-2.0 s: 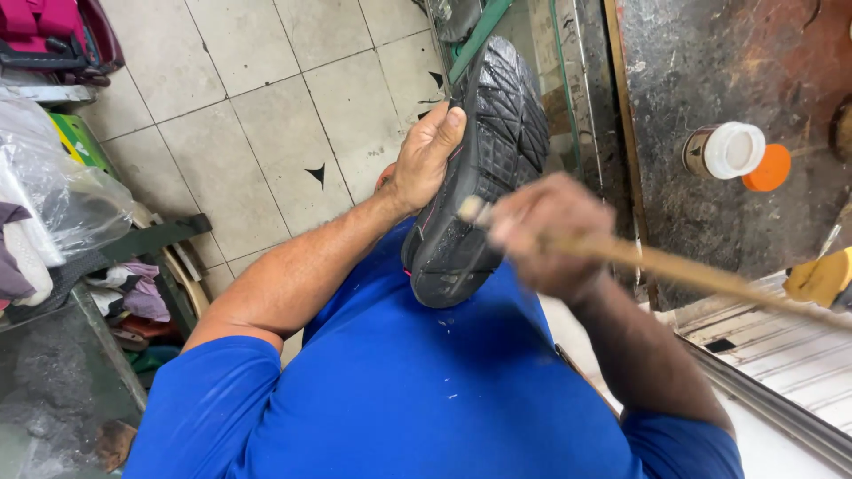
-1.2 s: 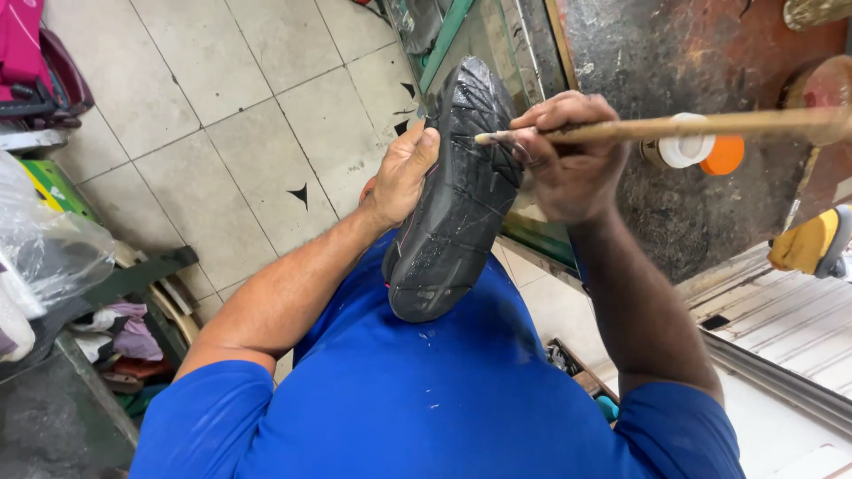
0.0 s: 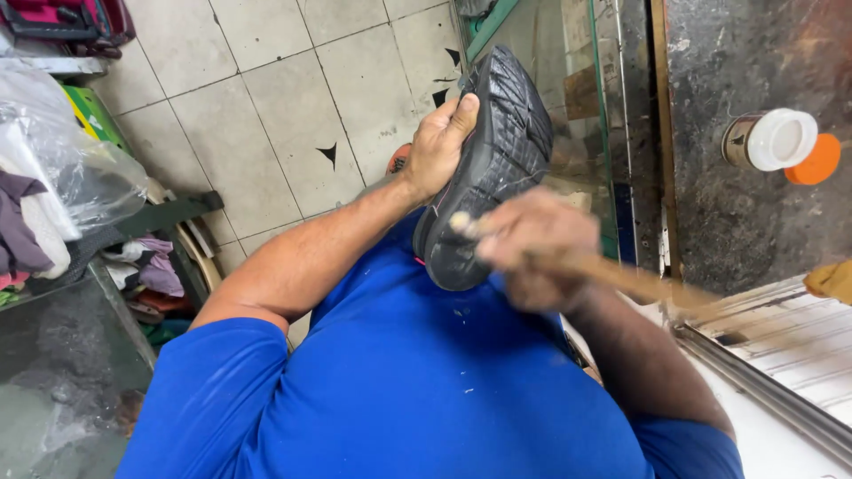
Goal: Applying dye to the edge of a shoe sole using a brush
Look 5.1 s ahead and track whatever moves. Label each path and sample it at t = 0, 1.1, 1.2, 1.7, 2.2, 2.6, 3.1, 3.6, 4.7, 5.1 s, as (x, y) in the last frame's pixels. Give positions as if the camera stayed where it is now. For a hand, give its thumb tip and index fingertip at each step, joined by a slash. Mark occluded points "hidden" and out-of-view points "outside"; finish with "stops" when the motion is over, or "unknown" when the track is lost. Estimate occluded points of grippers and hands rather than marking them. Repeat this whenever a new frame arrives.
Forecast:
black sneaker: (490, 166) (495, 169) (498, 170) (502, 183) (568, 135) (627, 124) (652, 101) (643, 69) (689, 51) (684, 50)
long wooden-handled brush: (626, 279) (763, 276) (734, 228) (813, 224) outside outside outside outside outside outside
left hand: (477, 90)/(486, 123) (492, 91)/(511, 112) (499, 89)/(519, 115) (525, 101)/(547, 121) (580, 54)/(575, 86) (671, 35)/(678, 56) (563, 145)/(601, 53) (526, 167)/(569, 31) (628, 125)/outside (633, 123)/(660, 14)
right hand: (486, 240)/(496, 238) (602, 170)/(590, 175) (559, 186)/(570, 194) (573, 155)/(594, 171) (768, 214)/(713, 223) (847, 143)/outside (807, 129)/(819, 129) outside (833, 148)/outside (753, 78)/(793, 78)

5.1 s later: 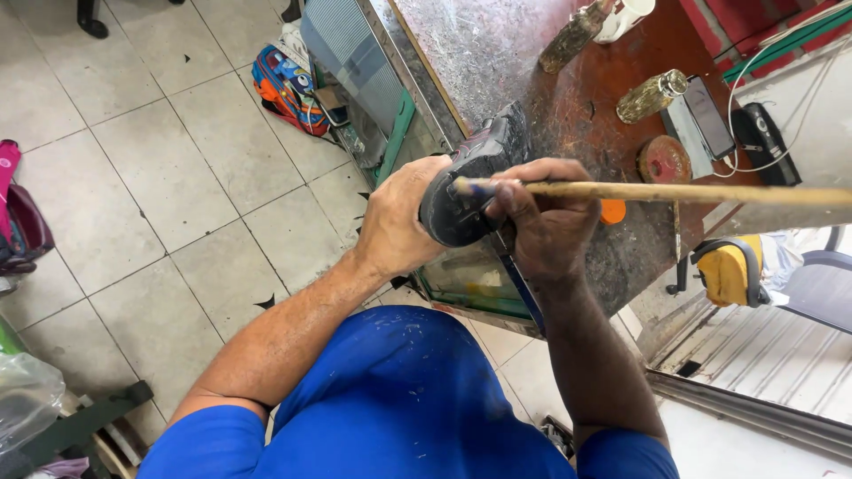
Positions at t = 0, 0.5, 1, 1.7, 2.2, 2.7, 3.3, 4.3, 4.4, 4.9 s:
black sneaker: (474, 176) (481, 172) (483, 187) (488, 184) (485, 189) (488, 178) (493, 171) (489, 170) (486, 182) (476, 175)
long wooden-handled brush: (655, 193) (647, 285) (681, 186) (680, 177) (687, 167) (653, 219) (608, 343) (569, 347) (606, 264) (617, 212)
left hand: (468, 220)/(452, 162) (468, 221)/(461, 162) (473, 222)/(471, 167) (479, 218)/(479, 165) (469, 218)/(470, 173) (462, 220)/(458, 176) (474, 213)/(472, 162) (471, 210)/(469, 162) (467, 212)/(467, 165) (450, 215)/(444, 170)
right hand: (502, 184)/(523, 179) (481, 230)/(498, 229) (539, 160)/(560, 167) (535, 170)/(553, 171) (542, 164)/(551, 178) (514, 190)/(531, 195) (482, 257)/(491, 267) (455, 294)/(469, 297) (486, 235)/(505, 232) (509, 180)/(521, 196)

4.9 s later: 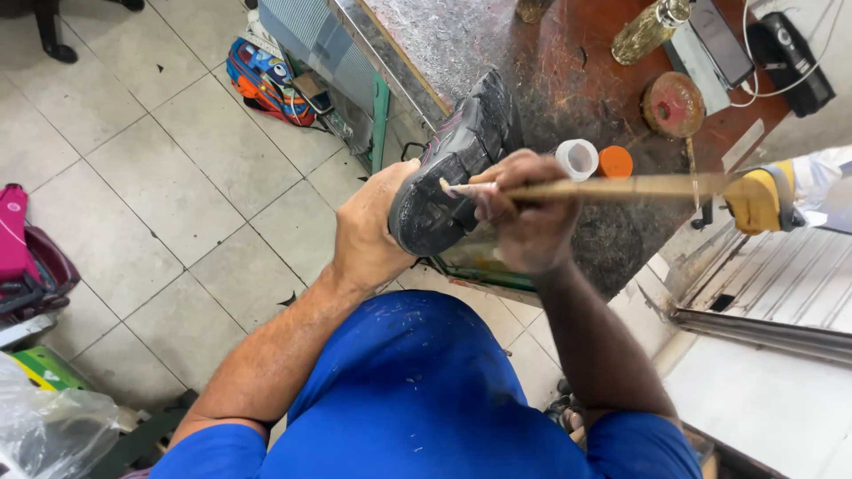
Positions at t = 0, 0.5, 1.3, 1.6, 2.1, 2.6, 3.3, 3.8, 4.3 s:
black sneaker: (453, 165) (449, 151) (423, 103) (450, 83) (450, 64) (441, 70) (451, 78) (448, 100) (452, 103)
long wooden-handled brush: (612, 188) (587, 208) (719, 191) (718, 136) (759, 147) (766, 163) (679, 147) (627, 3) outside
left hand: (433, 212)/(416, 165) (434, 208)/(416, 157) (365, 109)/(416, 53) (411, 49)/outside outside outside outside outside outside/(492, 5)
right hand: (486, 169)/(504, 182) (442, 192)/(469, 196) (590, 158)/(598, 150) (591, 160)/(598, 154) (597, 145)/(608, 144) (617, 148)/(629, 155) (623, 116)/(617, 119) outside outside

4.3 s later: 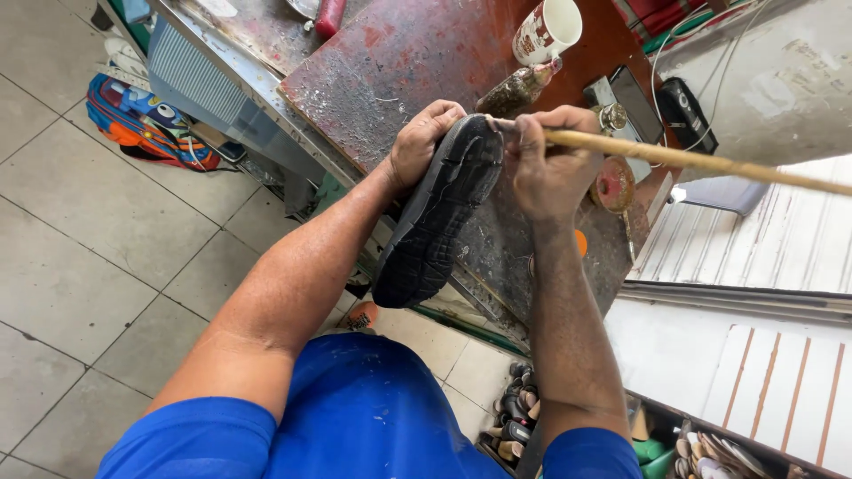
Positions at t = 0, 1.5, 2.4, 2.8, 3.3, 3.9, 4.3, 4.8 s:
long wooden-handled brush: (668, 156) (655, 120) (673, 201) (667, 162) (640, 125) (621, 246) (594, 236) (623, 265)
right hand: (526, 115)/(542, 122) (495, 132)/(523, 128) (521, 159)/(541, 165) (522, 145)/(541, 151) (493, 129)/(511, 129) (508, 179)/(522, 188) (479, 179)/(490, 196) (526, 181)/(545, 197)

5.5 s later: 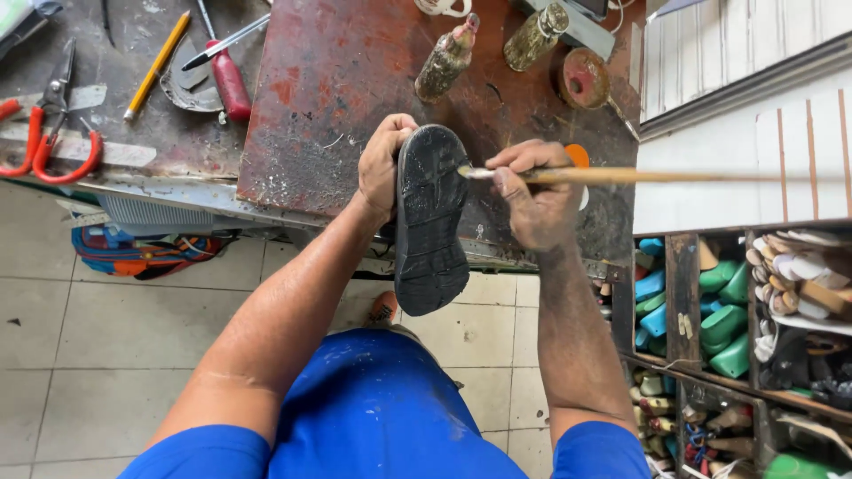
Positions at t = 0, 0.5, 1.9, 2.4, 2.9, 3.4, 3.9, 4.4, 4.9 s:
black sneaker: (430, 220) (431, 219) (428, 224) (430, 223) (433, 223) (427, 214) (428, 199) stops
long wooden-handled brush: (646, 176) (653, 116) (585, 141) (637, 84) (625, 120) (784, 243) (690, 188) (690, 145) (760, 229)
left hand: (411, 139)/(421, 142) (407, 134)/(416, 131) (411, 131)/(422, 129) (410, 136)/(420, 135) (412, 137)/(421, 132) (416, 134)/(416, 134) (420, 121)/(428, 110) (413, 114)/(422, 109) (415, 116)/(421, 105)
right hand: (501, 161)/(517, 167) (503, 116)/(520, 118) (422, 192)/(433, 194) (480, 107)/(502, 107) (439, 168)/(461, 166) (643, 206)/(658, 205) (588, 195)/(592, 192) (586, 195)/(593, 194) (636, 194)/(643, 196)

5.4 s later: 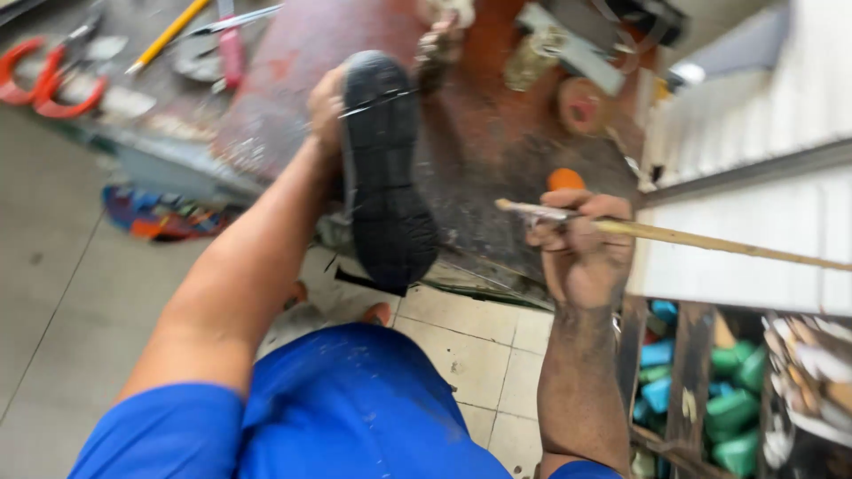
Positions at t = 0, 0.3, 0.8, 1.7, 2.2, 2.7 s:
black sneaker: (386, 173) (394, 174) (404, 174) (317, 212) (343, 215) (313, 126)
long wooden-handled brush: (672, 236) (545, 159) (503, 122) (518, 197) (527, 249) (490, 171)
left hand: (398, 80)/(401, 55) (367, 88)/(375, 76) (388, 94)/(391, 93) (282, 255)/(245, 191) (303, 271)/(276, 227) (302, 218)/(244, 165)
right hand: (583, 220)/(588, 211) (399, 183)/(416, 179) (391, 174)/(404, 169) (416, 184)/(431, 197) (417, 233)/(425, 255) (456, 267)/(478, 240)

